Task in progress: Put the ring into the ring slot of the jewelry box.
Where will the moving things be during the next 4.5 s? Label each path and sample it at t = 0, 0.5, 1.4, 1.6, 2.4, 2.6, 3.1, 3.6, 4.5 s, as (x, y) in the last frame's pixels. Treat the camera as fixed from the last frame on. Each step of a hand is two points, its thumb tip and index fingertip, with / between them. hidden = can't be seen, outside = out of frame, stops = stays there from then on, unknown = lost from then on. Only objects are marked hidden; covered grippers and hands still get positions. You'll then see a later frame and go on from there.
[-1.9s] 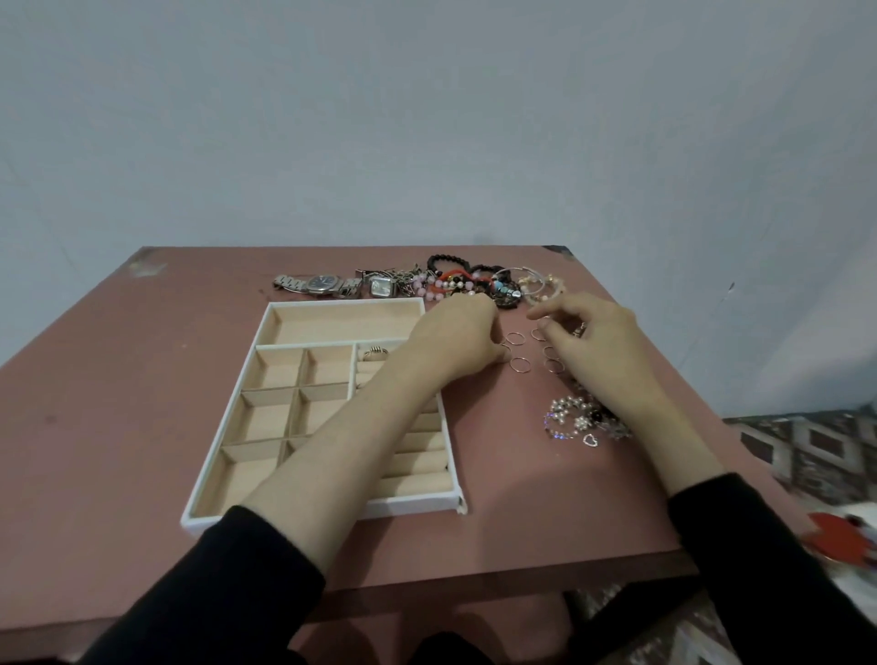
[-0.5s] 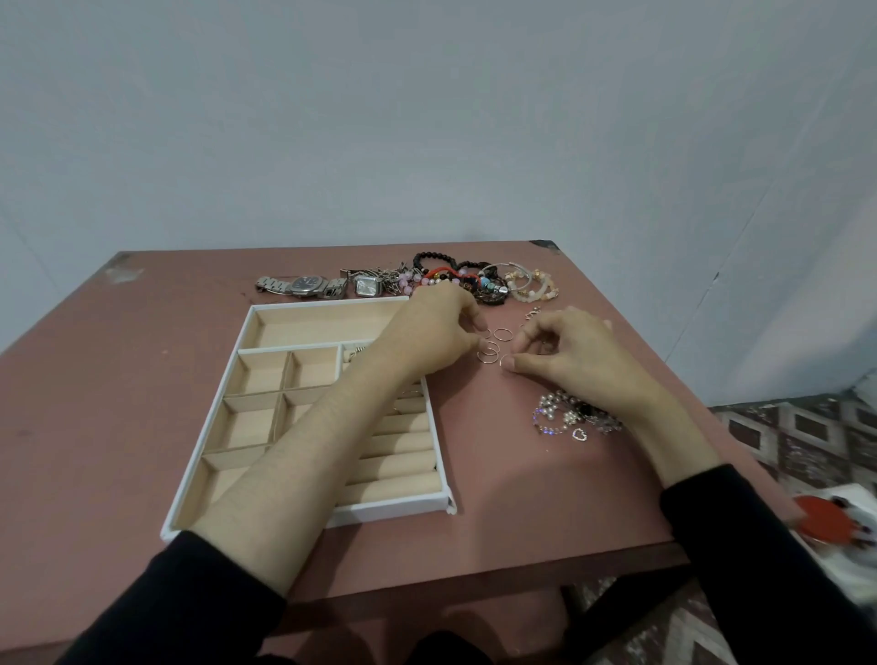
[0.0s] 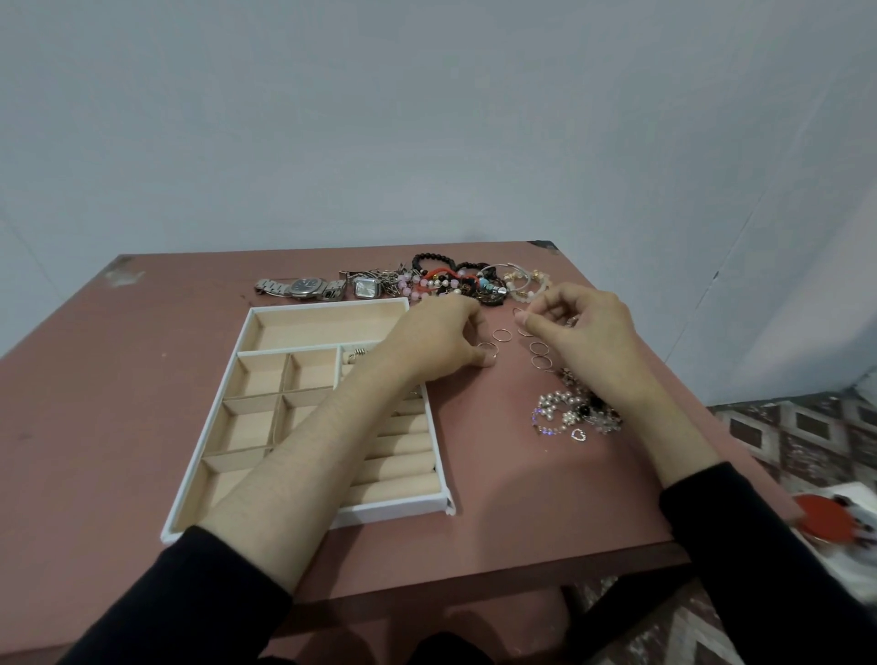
thin metal ring: (522, 325) (452, 347) (409, 409) stops
thin metal ring: (489, 352) (378, 361) (345, 389) (348, 396) (365, 428) (362, 431) (358, 436) (357, 436) hidden
left hand: (499, 358)/(490, 341) (385, 351)/(388, 356) (352, 378)/(354, 377) (352, 381)/(354, 384) (380, 426)/(379, 420) (368, 420)/(381, 413) (360, 417)/(373, 421) (364, 419)/(371, 418) (498, 342)/(477, 328)
right hand: (515, 313)/(524, 319) (447, 347)/(460, 344) (404, 408)/(409, 410) (394, 406)/(400, 407) (418, 341)/(410, 339) (418, 340)/(411, 338) (420, 340)/(412, 338) (439, 324)/(428, 319) (541, 309)/(532, 306)

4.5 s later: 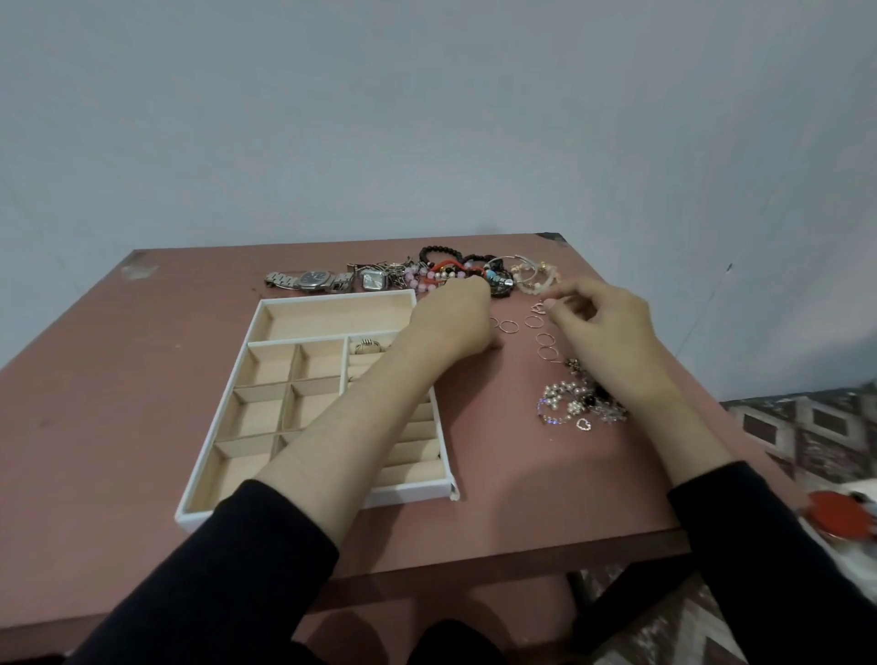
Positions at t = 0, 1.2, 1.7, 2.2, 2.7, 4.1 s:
thin metal ring: hidden (504, 326) (398, 345) (388, 388) (397, 414) (387, 419)
thin metal ring: (550, 354) (536, 354) (480, 320) (409, 369) (415, 366) (413, 415)
left hand: (503, 333)/(483, 320) (508, 327)/(494, 315) (401, 343)/(395, 345) (394, 393)/(389, 383) (405, 415)/(406, 406) (343, 364)/(365, 351)
right hand: (546, 300)/(537, 297) (525, 346)/(538, 351) (477, 319)/(490, 320) (406, 371)/(421, 366) (411, 368)/(429, 365) (400, 420)/(406, 417)

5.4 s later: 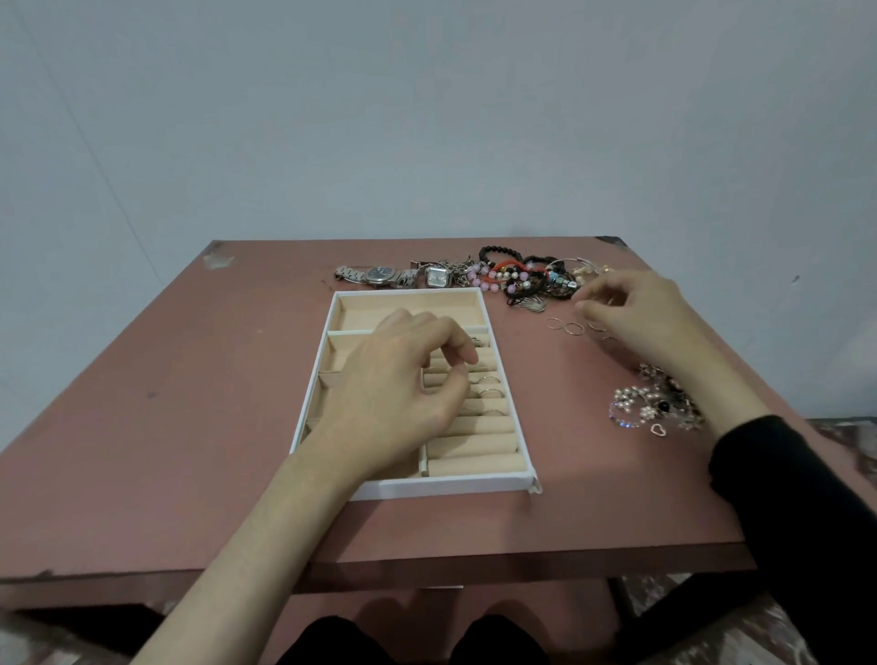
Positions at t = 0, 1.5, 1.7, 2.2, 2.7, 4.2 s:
thin metal ring: (555, 324) (557, 323) (556, 325) (503, 325) (443, 421) (438, 433)
thin metal ring: (574, 329) (590, 282) (591, 280) (580, 293) (487, 369) (464, 420)
left hand: (461, 366)/(473, 362) (566, 320)/(551, 310) (564, 322)/(548, 312) (509, 319)/(507, 313) (451, 417)/(438, 420) (434, 354)/(429, 350)
right hand: (577, 302)/(570, 300) (589, 274)/(597, 281) (588, 274)/(599, 282) (575, 289)/(581, 302) (483, 362)/(485, 372) (462, 420)/(463, 422)

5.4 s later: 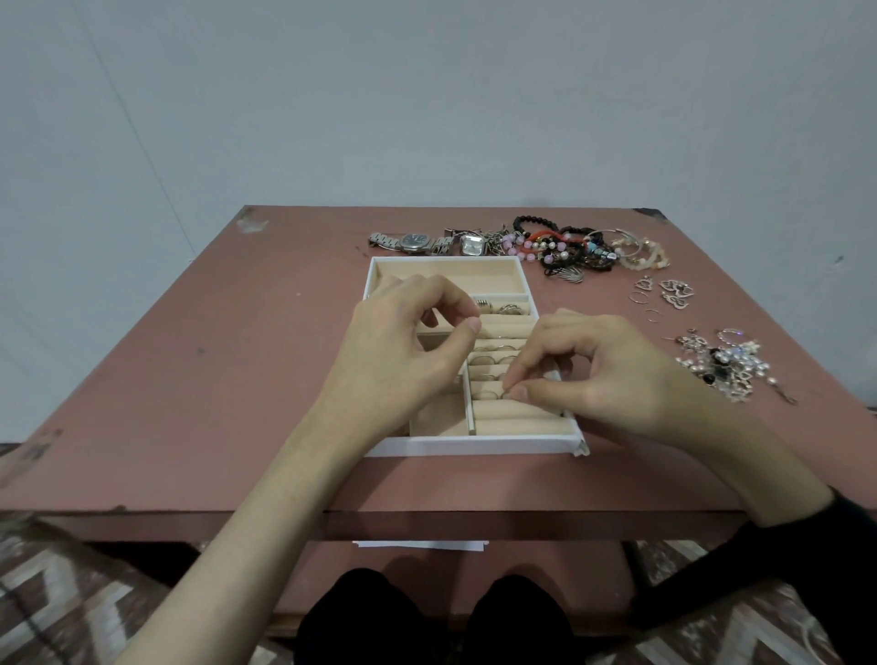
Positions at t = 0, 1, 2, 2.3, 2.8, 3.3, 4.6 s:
thin metal ring: (639, 298) hidden (616, 300) (616, 300) (599, 291) (518, 340) (519, 375)
thin metal ring: (652, 317) hidden (636, 302) (635, 301) (635, 299) (548, 356) (543, 394)
left hand: (480, 319)/(484, 321) (670, 318)/(655, 308) (629, 302)/(617, 294) (629, 301)/(614, 289) (609, 284)/(609, 274) (526, 336)/(536, 332) (531, 379)/(529, 367)
right hand: (507, 399)/(503, 391) (701, 272)/(685, 267) (632, 289)/(645, 289) (628, 290)/(638, 289) (625, 297)/(646, 291) (540, 352)/(552, 349) (549, 315)/(545, 323)

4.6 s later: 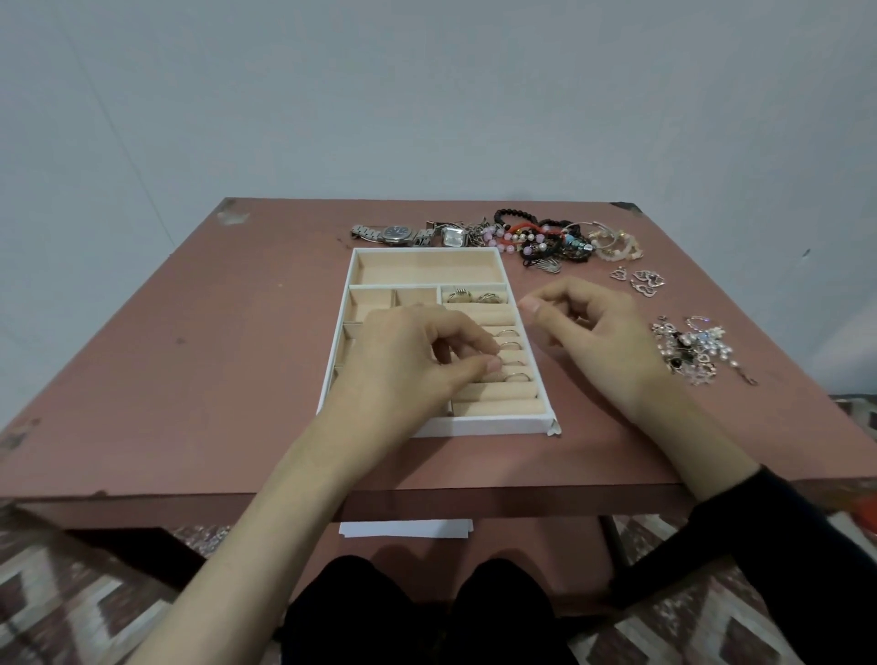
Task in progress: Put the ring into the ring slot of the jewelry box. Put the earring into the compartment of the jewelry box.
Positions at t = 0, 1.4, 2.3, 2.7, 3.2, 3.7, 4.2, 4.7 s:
thin metal ring: (496, 359) (498, 395) hidden hidden hidden (493, 396) stops
silver heart earring: (619, 274) (619, 274) hidden hidden (630, 249) (431, 259) (372, 305) (363, 314)
silver heart earring: (647, 277) (647, 277) (647, 277) (647, 277) (656, 276) (604, 251) (423, 254) (383, 286)
left hand: (506, 361)/(505, 350) (515, 383)/(515, 382) (644, 280)/(640, 273) (656, 293)/(642, 278) (630, 281)/(642, 252) (446, 271)/(453, 255) (379, 300)/(388, 292) (355, 270)/(371, 268)
right hand: (525, 302)/(521, 309) (524, 307)/(519, 306) (688, 264)/(667, 252) (676, 272)/(662, 263) (651, 276)/(658, 280) (609, 245)/(608, 245) (424, 241)/(424, 249) (381, 266)/(381, 277)

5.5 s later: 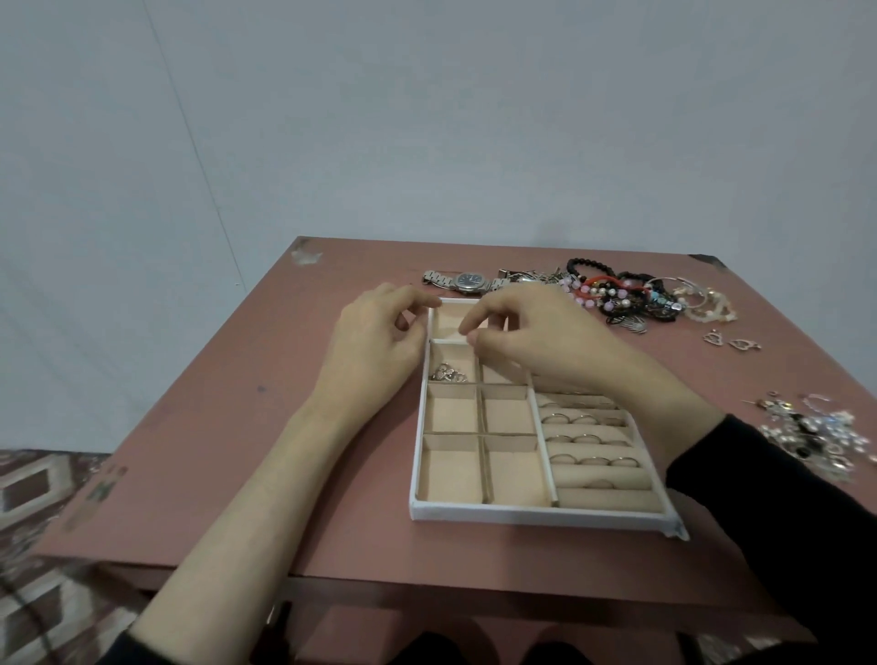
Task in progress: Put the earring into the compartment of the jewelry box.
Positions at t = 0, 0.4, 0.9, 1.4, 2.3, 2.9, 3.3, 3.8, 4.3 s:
silver heart earring: (744, 344) (741, 343) (738, 342) (759, 322) (696, 303) (459, 356) (454, 370) stops
silver heart earring: (714, 339) (714, 339) (714, 339) (719, 344) (597, 308) (457, 323) (452, 325) (463, 370) (467, 373)
left hand: (421, 316)/(444, 302) (601, 309)/(614, 307) (714, 328)/(722, 322) (742, 340)/(706, 323) (602, 299)/(605, 299) (454, 313)/(461, 302) (443, 318)/(455, 306) (465, 362)/(471, 350) (488, 318)/(489, 324)
right hand: (466, 332)/(456, 335) (690, 306)/(681, 307) (738, 343)/(737, 337) (763, 302)/(763, 306) (705, 287)/(705, 289) (459, 344)/(453, 353) (458, 333)/(452, 349) (576, 295)/(565, 299) (625, 318)/(611, 319)

